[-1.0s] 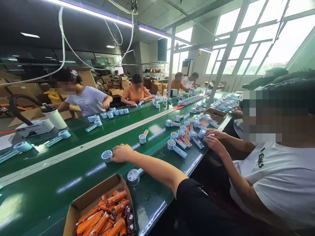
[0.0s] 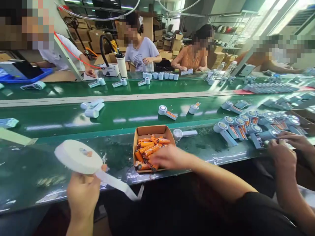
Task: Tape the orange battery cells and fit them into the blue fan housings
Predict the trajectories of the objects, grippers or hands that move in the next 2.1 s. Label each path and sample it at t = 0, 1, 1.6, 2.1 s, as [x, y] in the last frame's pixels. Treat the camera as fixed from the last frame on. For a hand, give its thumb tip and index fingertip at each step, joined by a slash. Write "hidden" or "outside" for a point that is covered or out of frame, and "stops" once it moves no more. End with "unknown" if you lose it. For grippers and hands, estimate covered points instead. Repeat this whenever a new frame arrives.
white tape roll: hidden [134, 151] [140, 151] [110, 156]
orange battery cell: hidden [161, 147] [165, 140] [210, 129]
right hand: [154, 169]/[151, 169] [157, 156]/[148, 140] [164, 142]/[162, 135] [207, 123]/[208, 118]

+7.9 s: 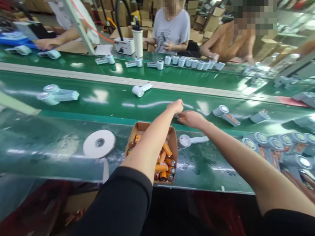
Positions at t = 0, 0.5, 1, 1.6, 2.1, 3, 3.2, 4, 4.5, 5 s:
white tape roll: [99, 143] [101, 142] [89, 135] [98, 154] [111, 156] [91, 151] [91, 151] [91, 151] [91, 151] [92, 155]
blue fan housing: [178, 115] [182, 116] [194, 117] stops
blue fan housing: [141, 89] [141, 89] [141, 89] [141, 89] [141, 89] [141, 89] [164, 89] [170, 113] [168, 114] [191, 120]
orange battery cell: hidden [190, 121] [202, 120] stops
orange battery cell: hidden hidden hidden [114, 182] [118, 201] [224, 146] [224, 142] [179, 109] [187, 114] [198, 122]
left hand: [182, 106]/[184, 106] [100, 157]/[102, 147] [95, 160]/[86, 142] [95, 173]/[97, 161] [95, 176]/[114, 165] [146, 98]/[140, 91] [163, 91]/[159, 88] [164, 112]/[165, 113] [168, 108]/[170, 109] [107, 144]/[107, 138]
right hand: [179, 119]/[178, 118] [178, 125]/[179, 120] [111, 233]/[131, 227] [127, 161]/[134, 155] [130, 172]/[129, 154] [218, 147]/[220, 138] [220, 142]/[222, 133] [175, 111]/[175, 105] [167, 118]/[167, 115] [175, 144]/[171, 139]

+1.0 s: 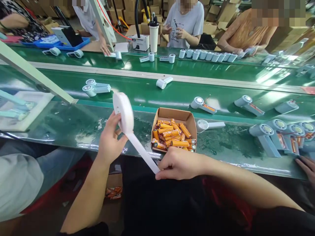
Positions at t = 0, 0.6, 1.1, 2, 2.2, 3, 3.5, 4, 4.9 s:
white tape roll: [124, 113] [130, 131] [142, 130] [130, 123] [130, 123] [130, 123] [130, 123] [128, 128] [170, 130]
blue fan housing: [164, 83] [164, 83] [164, 83] [164, 83] [183, 77] [190, 97] [187, 99] [214, 96] [214, 96]
orange battery cell: hidden [165, 128] [175, 133] [245, 114] [245, 112] [199, 93] [208, 95] [221, 99] [221, 99]
left hand: [132, 131]/[125, 116] [129, 144]/[132, 133] [133, 142]/[148, 135] [165, 87]/[158, 82] [179, 82]/[174, 80] [180, 101]/[180, 102] [184, 97]/[185, 98] [134, 125]/[132, 121] [156, 140]/[164, 132]
right hand: [153, 176]/[164, 178] [156, 134]/[161, 129] [162, 139]/[158, 128] [238, 124]/[238, 118] [240, 119]/[241, 114] [192, 98]/[191, 93] [183, 106]/[182, 104] [194, 125]/[190, 122] [201, 129]/[204, 124]

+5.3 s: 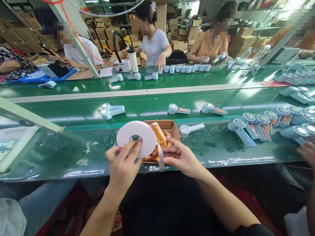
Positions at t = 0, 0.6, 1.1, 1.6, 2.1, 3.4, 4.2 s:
white tape roll: [136, 139] [149, 141] [112, 142] [111, 145] [111, 145] [111, 145] [105, 140]
blue fan housing: [111, 113] [111, 113] [111, 113] [121, 111] [154, 112] [162, 111] [165, 110]
orange battery cell: [159, 134] [171, 136] [201, 123] [225, 111] [180, 105] [167, 112] [170, 111]
left hand: [138, 150]/[141, 138] [146, 152]/[153, 143] [114, 154]/[113, 145] [119, 116]/[121, 116] [150, 114]/[153, 116] [132, 115]/[133, 118] [119, 150]/[112, 140]
right hand: [161, 162]/[159, 145] [168, 144]/[166, 131] [206, 122]/[206, 120] [210, 118]/[223, 110] [178, 108]/[179, 108] [172, 108]/[166, 105] [153, 201]/[158, 199]

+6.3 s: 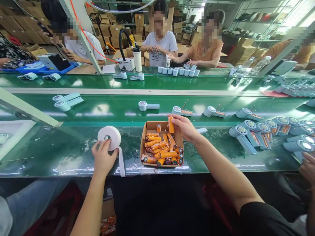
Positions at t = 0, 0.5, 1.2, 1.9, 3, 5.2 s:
white tape roll: [109, 138] [127, 150] [147, 156] [157, 155] [110, 140] hidden
blue fan housing: [148, 106] [148, 106] [148, 106] [148, 106] [166, 106] [190, 106]
orange battery cell: [171, 125] [171, 135] [171, 149] [182, 142] [193, 109] [190, 109]
left hand: [115, 148]/[112, 140] [129, 163]/[130, 154] [139, 167]/[149, 159] [160, 167]/[161, 157] [164, 110]/[163, 110] unknown
right hand: [168, 121]/[165, 118] [179, 137]/[176, 129] [170, 158]/[164, 156] [180, 145]/[178, 134] [193, 110]/[201, 108] [195, 115]/[195, 111]

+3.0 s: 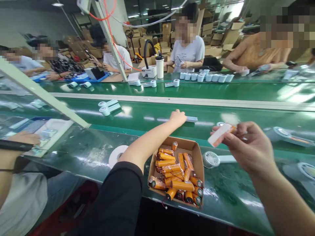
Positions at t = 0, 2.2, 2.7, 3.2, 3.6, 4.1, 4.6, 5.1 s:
white tape roll: [119, 156] hidden hidden hidden [131, 161] [150, 173] [161, 180] [170, 171]
blue fan housing: [185, 119] [218, 125] [219, 128] stops
orange battery cell: [224, 134] [219, 128] [226, 132] stops
orange battery cell: hidden hidden hidden hidden [183, 156] [185, 159] [186, 181] [201, 174]
right hand: [223, 135]/[237, 133] [224, 137]/[225, 131] [221, 155]/[220, 153] [151, 233]/[160, 230] [177, 152]/[178, 149] [176, 166]/[185, 155] [173, 192]/[185, 182] [199, 182]/[202, 163]

